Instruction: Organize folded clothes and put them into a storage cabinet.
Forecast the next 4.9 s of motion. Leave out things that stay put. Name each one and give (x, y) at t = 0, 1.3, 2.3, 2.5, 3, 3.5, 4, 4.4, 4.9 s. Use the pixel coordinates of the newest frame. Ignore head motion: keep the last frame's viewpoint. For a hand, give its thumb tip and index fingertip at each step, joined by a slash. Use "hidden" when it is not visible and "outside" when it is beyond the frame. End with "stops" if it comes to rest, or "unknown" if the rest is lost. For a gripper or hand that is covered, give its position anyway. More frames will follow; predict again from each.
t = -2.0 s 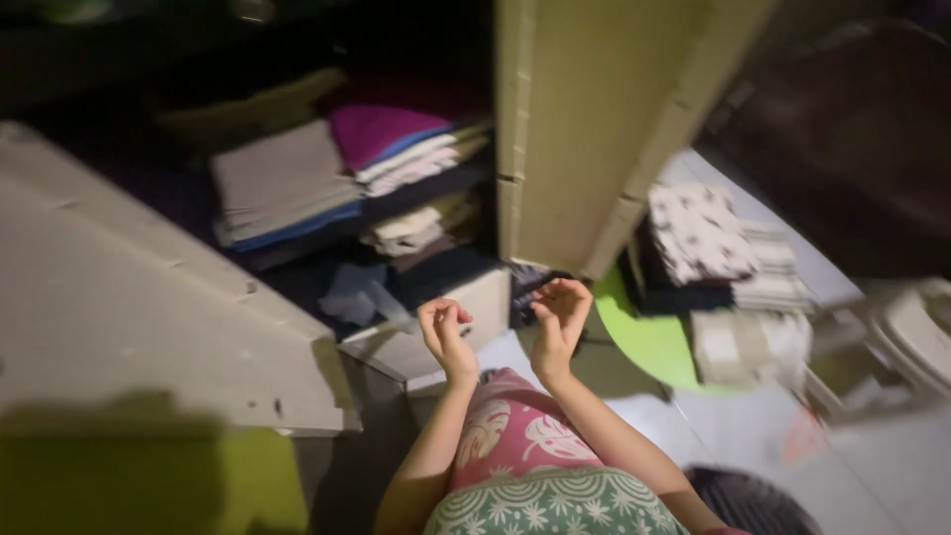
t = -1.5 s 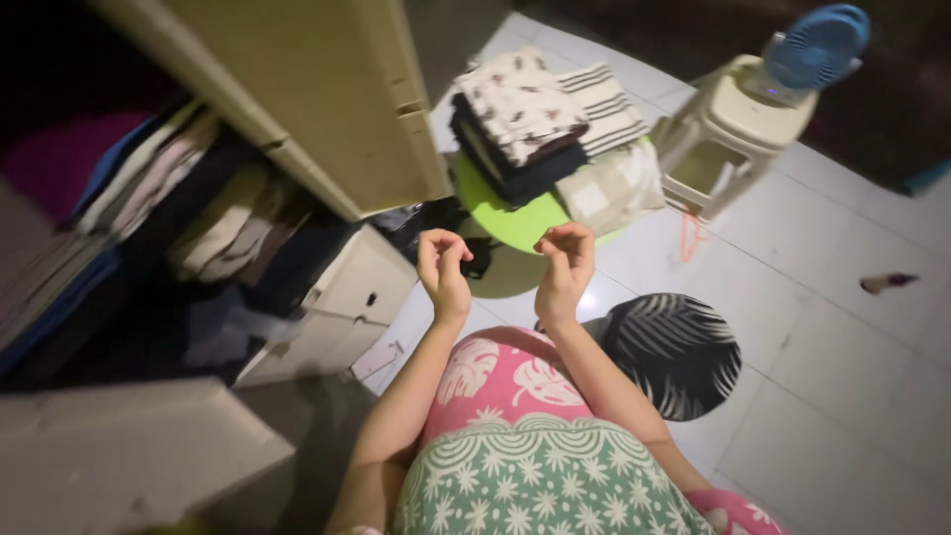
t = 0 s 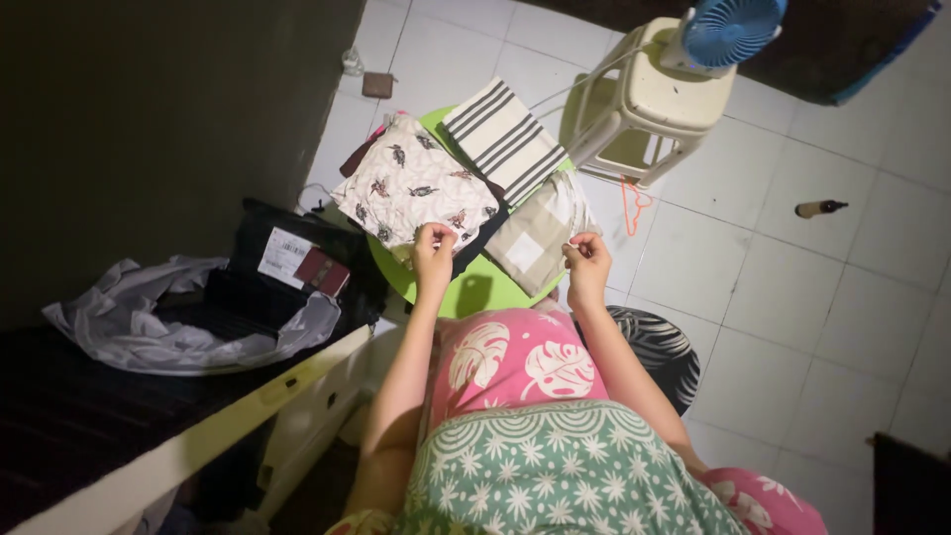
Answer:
white cloth with dark stripes: (502, 140) (501, 153) (424, 269) (345, 361) (274, 482) (304, 520) (300, 529) (321, 492) (419, 367)
left hand: (452, 234)/(447, 234) (533, 257)/(531, 254) (416, 311)/(438, 301) (315, 376)/(351, 337) (265, 497)/(256, 462) outside outside outside (371, 405)/(368, 390)
right hand: (566, 244)/(573, 242) (521, 182)/(523, 183) (483, 256)/(485, 241) (422, 325)/(415, 307) (346, 416)/(328, 396) (325, 370)/(312, 388) (291, 397)/(285, 417) (315, 359)/(309, 378) (484, 340)/(473, 302)

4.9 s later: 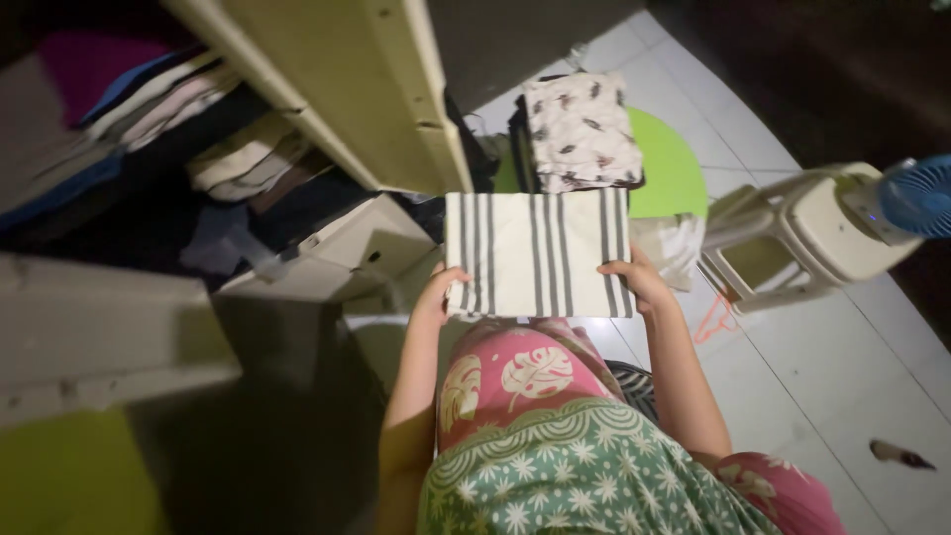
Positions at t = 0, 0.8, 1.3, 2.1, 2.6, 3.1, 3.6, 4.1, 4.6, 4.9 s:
white cloth with dark stripes: (539, 254) (597, 156) (573, 172) (521, 202) stops
left hand: (462, 275)/(463, 264) (536, 114)/(521, 95) (534, 128)/(510, 122) (458, 245)/(469, 252) (233, 314)/(230, 296) (53, 253)/(54, 242) outside outside outside outside
right hand: (600, 269)/(602, 237) (624, 217)/(642, 192) (587, 224)/(592, 215) (463, 265)/(449, 265) (224, 327)/(207, 324) (28, 255)/(22, 249) outside outside outside outside

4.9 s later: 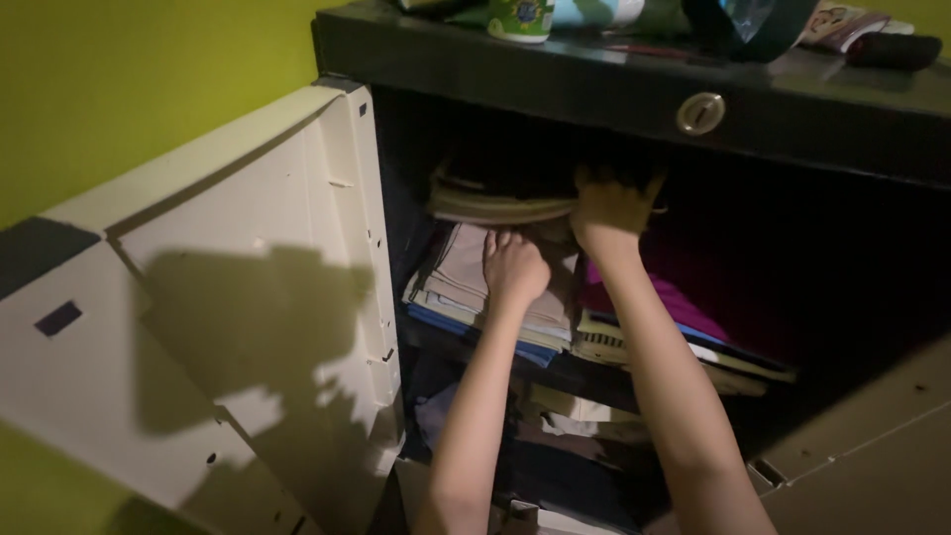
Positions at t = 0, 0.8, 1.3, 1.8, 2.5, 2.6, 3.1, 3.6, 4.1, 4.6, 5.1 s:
folded clothes stack with black top: (528, 181) outside outside outside outside outside outside outside outside outside outside
left hand: (536, 252)/(527, 237) (599, 329)/(607, 320) outside outside outside outside outside outside outside outside outside
right hand: (591, 195)/(586, 188) outside outside outside outside outside outside outside outside outside unknown

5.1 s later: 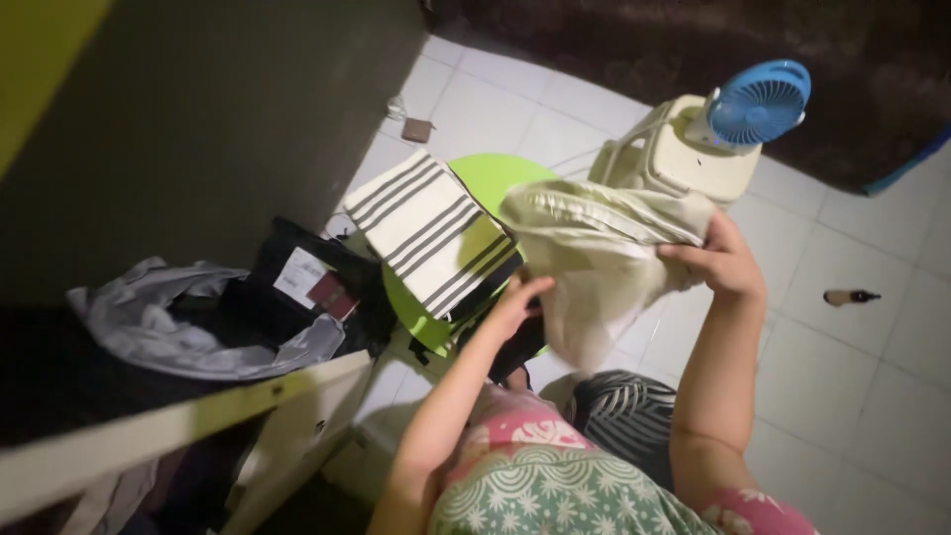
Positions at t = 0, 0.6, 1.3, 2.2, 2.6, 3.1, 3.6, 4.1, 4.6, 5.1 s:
beige and white checked cloth: (602, 260) (582, 273) (520, 283) (468, 240) (481, 265) (487, 265) (452, 213) (461, 261) (491, 286) (461, 273)
left hand: (543, 285)/(543, 277) (485, 281)/(462, 260) (502, 275)/(503, 252) (379, 264)/(364, 234) (350, 261)/(350, 234) (375, 258)/(388, 247) (370, 263)/(364, 240) (371, 262)/(347, 231) (422, 316)/(403, 272) (399, 265)/(369, 242)
right hand: (664, 253)/(666, 205) (636, 258)/(646, 203) (616, 281)/(587, 255) (534, 218)/(525, 183) (577, 223)/(536, 177) (549, 198)/(544, 195) (528, 208)/(523, 176) (526, 249)/(512, 198) (536, 244)/(540, 236) (537, 251)/(525, 240)

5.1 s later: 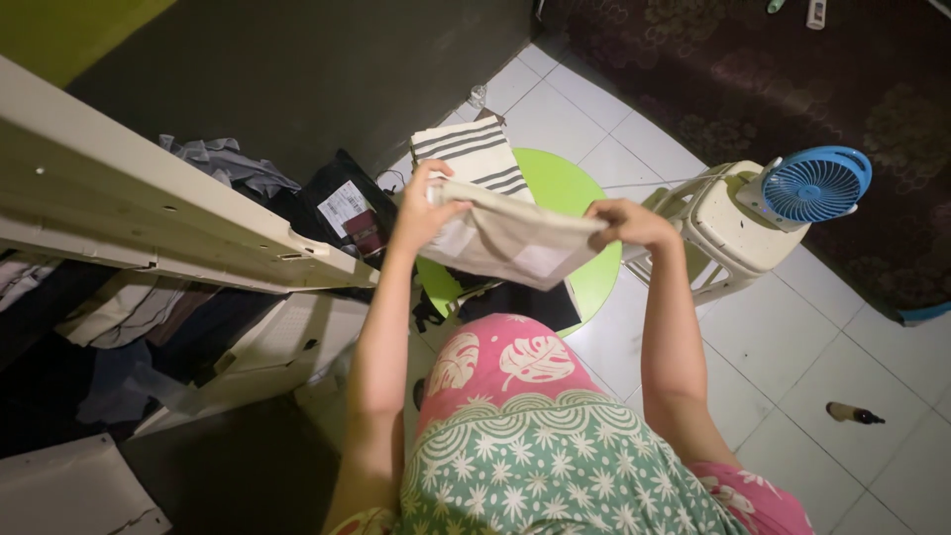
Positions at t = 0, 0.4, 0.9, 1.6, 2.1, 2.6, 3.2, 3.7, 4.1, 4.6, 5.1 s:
white cloth with dark stripes: (473, 160) (473, 160) (473, 160) (473, 160) (473, 160) (473, 160) (473, 160) (473, 160) (473, 160) (448, 158) (449, 163)
beige and white checked cloth: (513, 238) (503, 255) (562, 238) (611, 305) (604, 345) (602, 304) (603, 197) (582, 212) stops
left hand: (471, 203)/(452, 173) (501, 216)/(479, 166) (453, 226)/(446, 215) (534, 284)/(532, 276) (577, 317)/(584, 310) (568, 289)/(565, 275) (556, 255)/(555, 246) (537, 280)/(531, 274) (479, 278)/(469, 241) (475, 246)/(462, 225) (501, 261)/(475, 226)
right hand: (594, 234)/(585, 221) (527, 252)/(517, 238) (589, 234)/(587, 223) (657, 323)/(650, 310) (674, 408)/(639, 351) (636, 313)/(640, 301) (631, 218)/(632, 201) (594, 273)/(594, 267) (513, 256)/(513, 250) (515, 238)/(504, 242) (510, 245)/(504, 245)

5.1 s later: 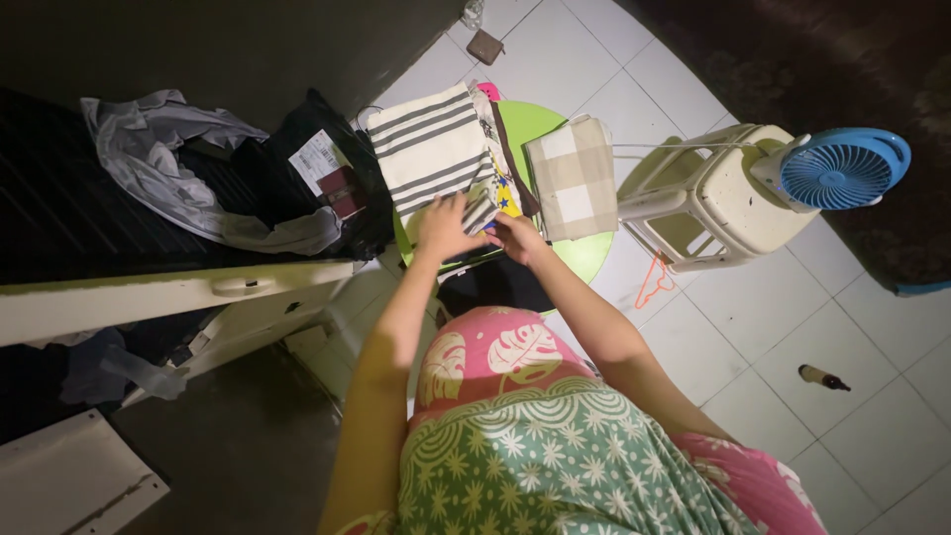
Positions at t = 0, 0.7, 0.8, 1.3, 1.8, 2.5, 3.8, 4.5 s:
white cloth with dark stripes: (431, 156) (431, 161) (427, 158) (374, 157) (463, 162) (516, 200) (150, 504) outside
yellow cloth with blue stars and moon: (505, 198) (481, 203) (477, 189) (500, 134) (621, 190) (568, 185) stops
left hand: (486, 233)/(461, 193) (446, 193)/(442, 184) (429, 183)/(427, 188) (361, 143)/(351, 125) (419, 141)/(411, 124) (471, 163)/(467, 149) (165, 410)/(183, 338) outside
right hand: (497, 212)/(490, 211) (487, 214)/(481, 215) (483, 213)/(481, 215) (545, 149)/(530, 134) (634, 191)/(623, 177) (579, 233)/(568, 231) (344, 244)/(318, 249) (113, 339)/(102, 308)

